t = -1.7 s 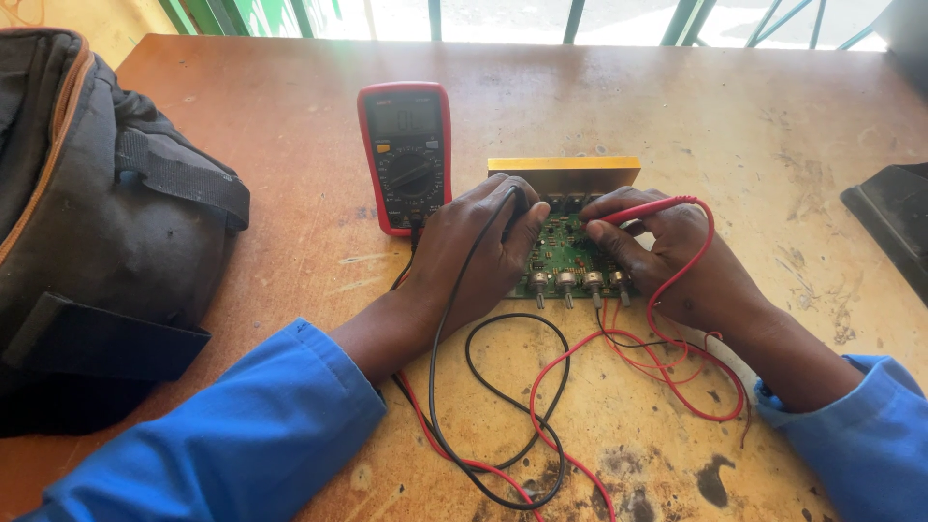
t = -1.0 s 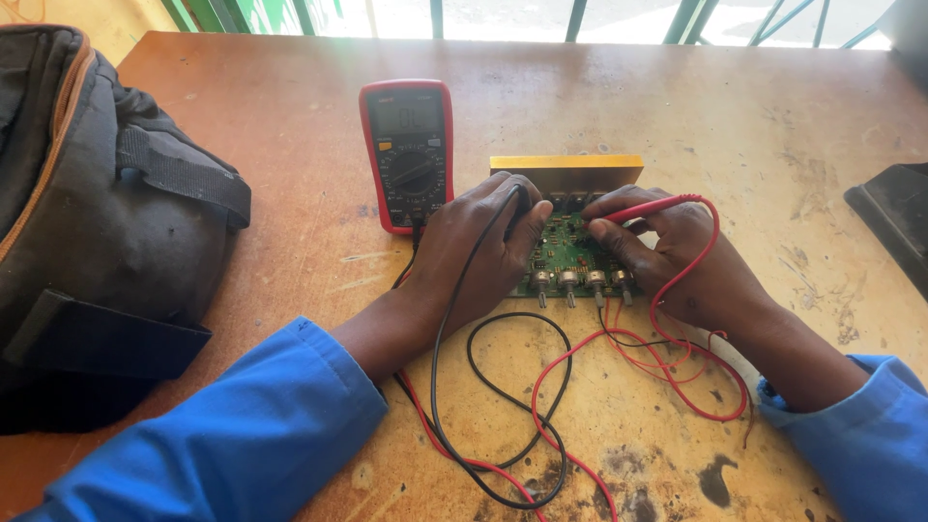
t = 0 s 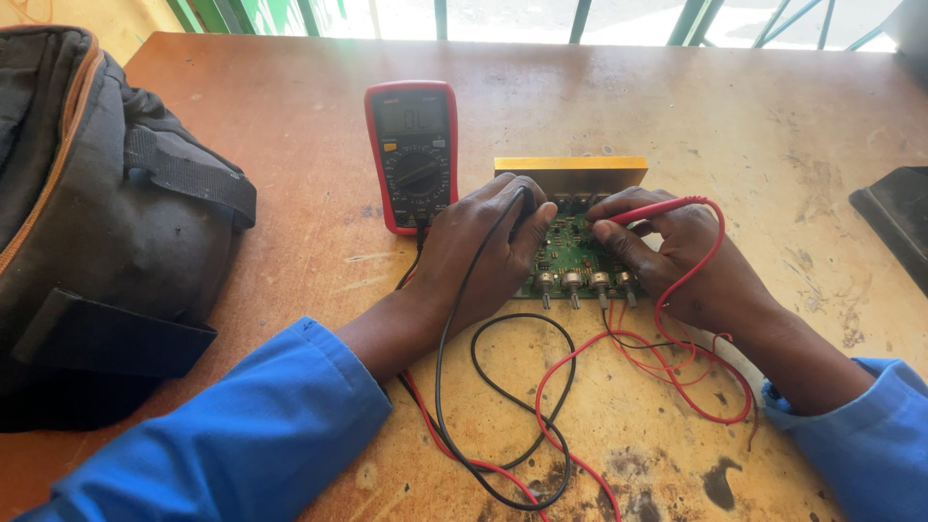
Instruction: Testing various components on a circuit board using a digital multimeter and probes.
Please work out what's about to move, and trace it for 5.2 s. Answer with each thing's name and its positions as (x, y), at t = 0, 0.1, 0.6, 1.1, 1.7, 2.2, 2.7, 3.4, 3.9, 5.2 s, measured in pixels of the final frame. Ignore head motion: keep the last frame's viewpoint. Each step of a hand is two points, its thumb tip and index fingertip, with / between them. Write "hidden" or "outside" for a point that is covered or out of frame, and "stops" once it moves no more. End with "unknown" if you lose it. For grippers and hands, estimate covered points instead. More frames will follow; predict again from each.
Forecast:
red multimeter probe: (648, 210) (648, 210) (647, 211) (646, 211) (647, 211) (646, 211) (645, 213) (629, 214) (645, 207) (642, 213)

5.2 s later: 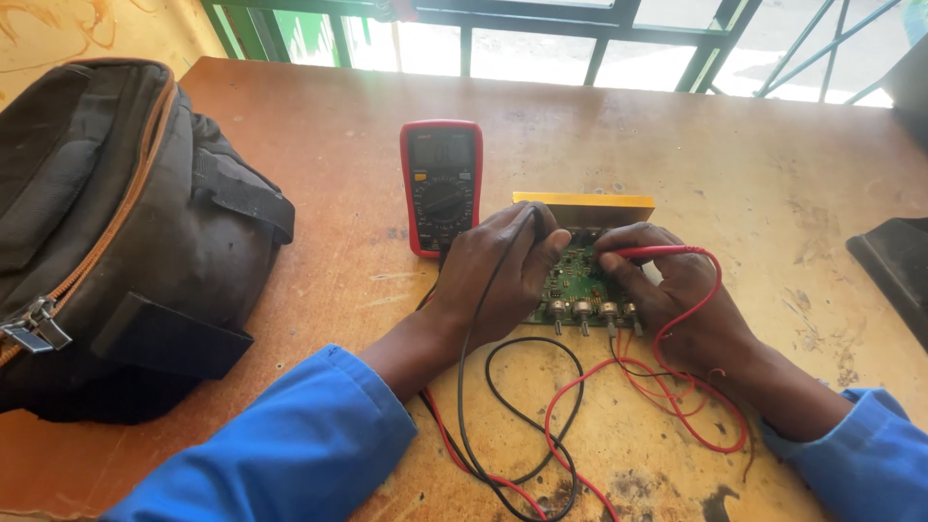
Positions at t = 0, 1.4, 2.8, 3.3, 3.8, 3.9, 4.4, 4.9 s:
red multimeter probe: (648, 251) (692, 225) stops
right hand: (603, 261)/(596, 246) (647, 228)/(641, 244) (643, 230)/(640, 253) (645, 228)/(643, 247) (644, 229)/(642, 239) stops

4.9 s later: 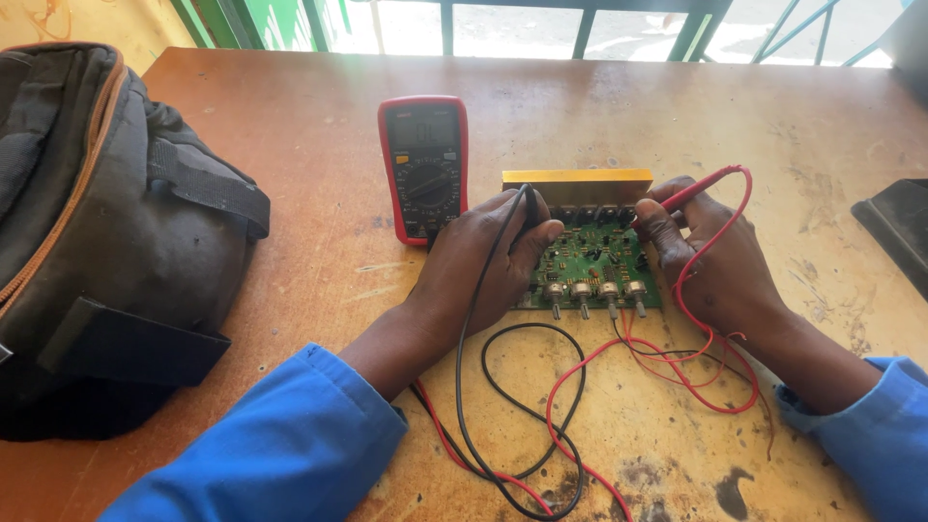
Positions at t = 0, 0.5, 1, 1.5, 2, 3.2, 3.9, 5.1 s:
red multimeter probe: (687, 193) (684, 195) (678, 200) (674, 204) (673, 205) (673, 204) (668, 206) (663, 212)
right hand: (642, 204)/(643, 213) (639, 204)/(642, 215) (631, 208)/(630, 222) (630, 213)/(628, 225) (629, 212)/(626, 225) (627, 212)/(627, 226) (624, 215)/(616, 215) (619, 222)/(616, 232)

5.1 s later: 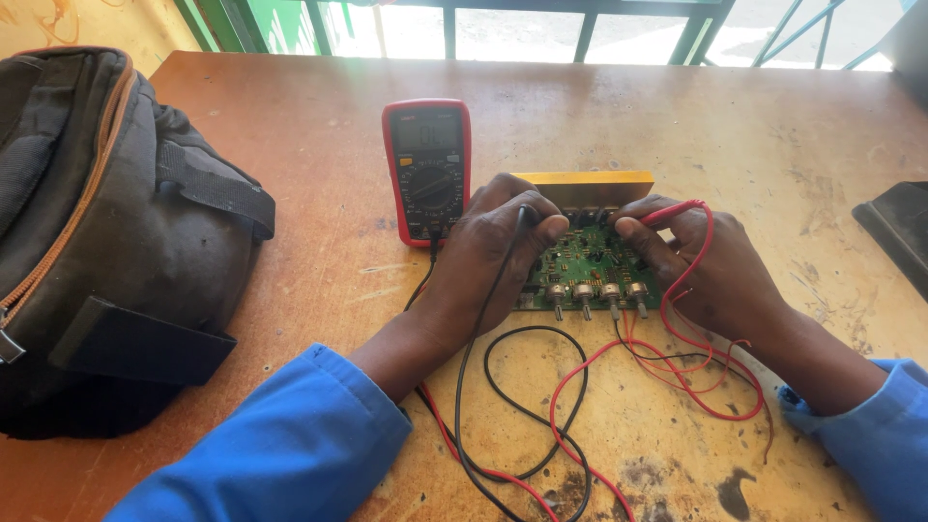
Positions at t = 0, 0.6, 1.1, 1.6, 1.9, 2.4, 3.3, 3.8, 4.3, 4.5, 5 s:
red multimeter probe: (666, 213) (666, 212) (666, 211) (666, 211) (668, 207) (660, 218) (661, 217) (650, 204) (627, 209) stops
left hand: (561, 221)/(556, 233) (557, 219)/(555, 222) (560, 219)/(550, 228) (560, 219)/(549, 237) (559, 218)/(548, 236) (560, 220)/(549, 235) (560, 217)/(548, 237) (561, 218)/(538, 244) (556, 213)/(554, 225) stops
right hand: (622, 223)/(619, 233) (623, 221)/(621, 233) (622, 220)/(619, 232) (621, 219)/(619, 233) (625, 219)/(622, 232) (622, 227)/(617, 225) (622, 224)/(618, 224) (613, 205)/(603, 211) (587, 215)/(577, 222) (595, 209)/(583, 216) (587, 209)/(575, 218)

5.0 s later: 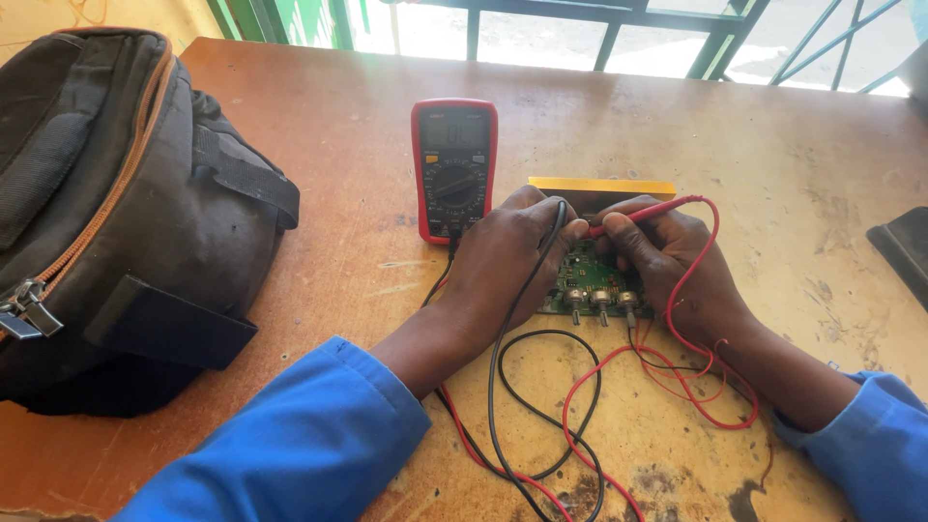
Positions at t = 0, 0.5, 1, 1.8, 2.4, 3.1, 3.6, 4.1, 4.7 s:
red multimeter probe: (645, 213) (646, 213) (643, 215) (640, 219) (642, 223) (743, 204) (726, 224) stops
black multimeter probe: (563, 212) (562, 210) (560, 208) (559, 208) (559, 205) (610, 195) (633, 208) (633, 218) (626, 215)
left hand: (580, 218)/(574, 231) (582, 216)/(574, 229) (582, 216)/(571, 231) (579, 211)/(574, 226) (583, 212)/(575, 225) (647, 212)/(630, 214) (664, 222)/(644, 227) stops
right hand: (608, 216)/(594, 225) (609, 215)/(597, 230) (607, 217)/(598, 232) (609, 218)/(597, 232) (608, 224)/(594, 230) (719, 198)/(673, 224) (675, 230)/(671, 235) (676, 230)/(670, 240) (674, 232)/(661, 238)

